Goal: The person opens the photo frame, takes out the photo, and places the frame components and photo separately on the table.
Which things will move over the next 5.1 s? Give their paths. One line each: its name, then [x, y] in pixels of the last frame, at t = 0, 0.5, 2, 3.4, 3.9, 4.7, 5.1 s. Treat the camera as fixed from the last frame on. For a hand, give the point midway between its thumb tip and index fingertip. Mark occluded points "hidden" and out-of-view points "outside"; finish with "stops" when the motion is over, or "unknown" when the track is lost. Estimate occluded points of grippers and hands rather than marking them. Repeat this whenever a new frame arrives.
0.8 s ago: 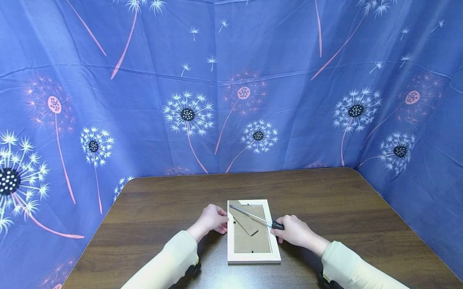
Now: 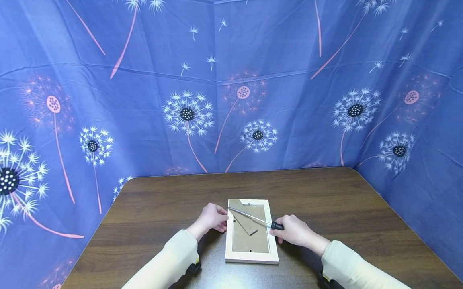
black-handled screwdriver: [263, 221] [268, 217] [275, 218] [264, 209] [256, 204] [239, 204] [234, 204]
left hand: [235, 220] [235, 226] stops
right hand: [280, 237] [287, 230] [296, 223] [285, 211] [275, 205] [250, 199] [240, 197]

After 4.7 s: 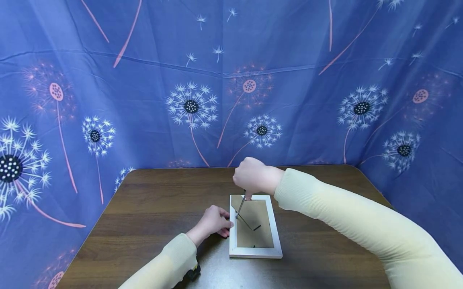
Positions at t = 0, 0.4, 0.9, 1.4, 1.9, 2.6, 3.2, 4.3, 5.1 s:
black-handled screwdriver: [243, 199] [238, 199] [234, 201] [241, 198] [256, 195] [266, 188] [277, 193] [270, 199] [270, 201]
right hand: [255, 195] [244, 193] [237, 191] [250, 194] [274, 195] [287, 204] [286, 213] [282, 218] [282, 219]

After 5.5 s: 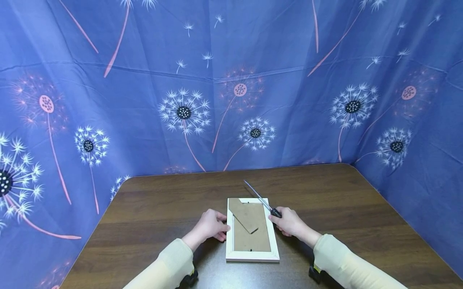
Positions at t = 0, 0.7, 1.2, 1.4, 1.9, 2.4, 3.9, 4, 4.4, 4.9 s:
black-handled screwdriver: [265, 203] [265, 205] [265, 207] [265, 208] [265, 210] [267, 201] [263, 193] [264, 192] stops
left hand: [235, 228] [235, 227] [234, 225] [234, 224] [235, 222] [231, 229] [229, 244] [229, 244] [229, 242] [228, 239]
right hand: [278, 222] [278, 224] [279, 227] [279, 228] [279, 229] [281, 220] [276, 207] [277, 208] [278, 209] [280, 210]

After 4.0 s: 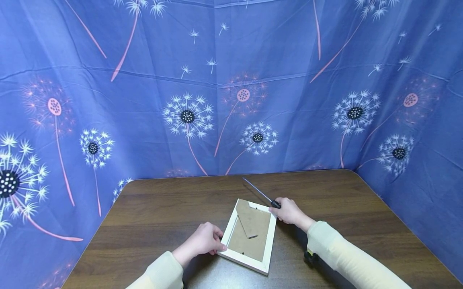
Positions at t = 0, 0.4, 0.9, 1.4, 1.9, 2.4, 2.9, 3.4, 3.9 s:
black-handled screwdriver: [266, 197] [267, 198] [269, 199] [270, 200] [272, 202] [273, 204] [274, 205] stops
left hand: [231, 248] [230, 246] [230, 243] [229, 242] [228, 239] [227, 237] [227, 235] stops
right hand: [279, 212] [280, 213] [282, 215] [284, 217] [285, 219] [287, 221] [288, 223] stops

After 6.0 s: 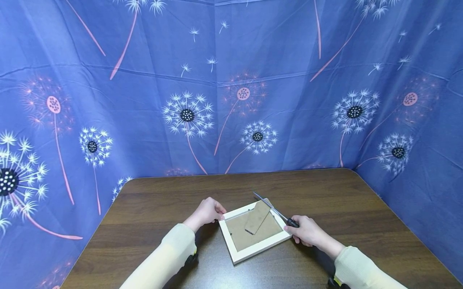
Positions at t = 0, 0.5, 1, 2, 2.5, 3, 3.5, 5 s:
black-handled screwdriver: [280, 214] [280, 216] [279, 217] [280, 217] [278, 204] [277, 206] [277, 209] [269, 223]
left hand: [230, 219] [232, 217] [232, 214] [232, 208] [229, 223] [230, 226] stops
right hand: [294, 232] [296, 235] [295, 237] [295, 236] [290, 221] [290, 225] [291, 227] [292, 229]

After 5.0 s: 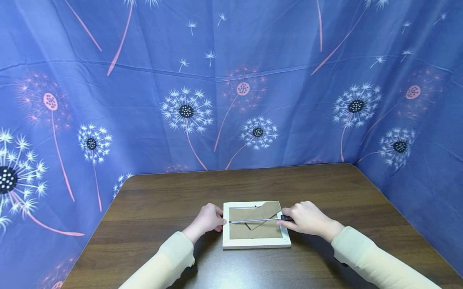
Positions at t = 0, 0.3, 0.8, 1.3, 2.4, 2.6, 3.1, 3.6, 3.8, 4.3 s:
black-handled screwdriver: [269, 219] [268, 219] [268, 217] [263, 209] [233, 201] [229, 202] [228, 202] [240, 201] [248, 197] [259, 195]
right hand: [293, 225] [291, 225] [288, 223] [284, 212] [242, 196] [234, 195] [232, 195] [254, 197] [266, 197] [284, 203]

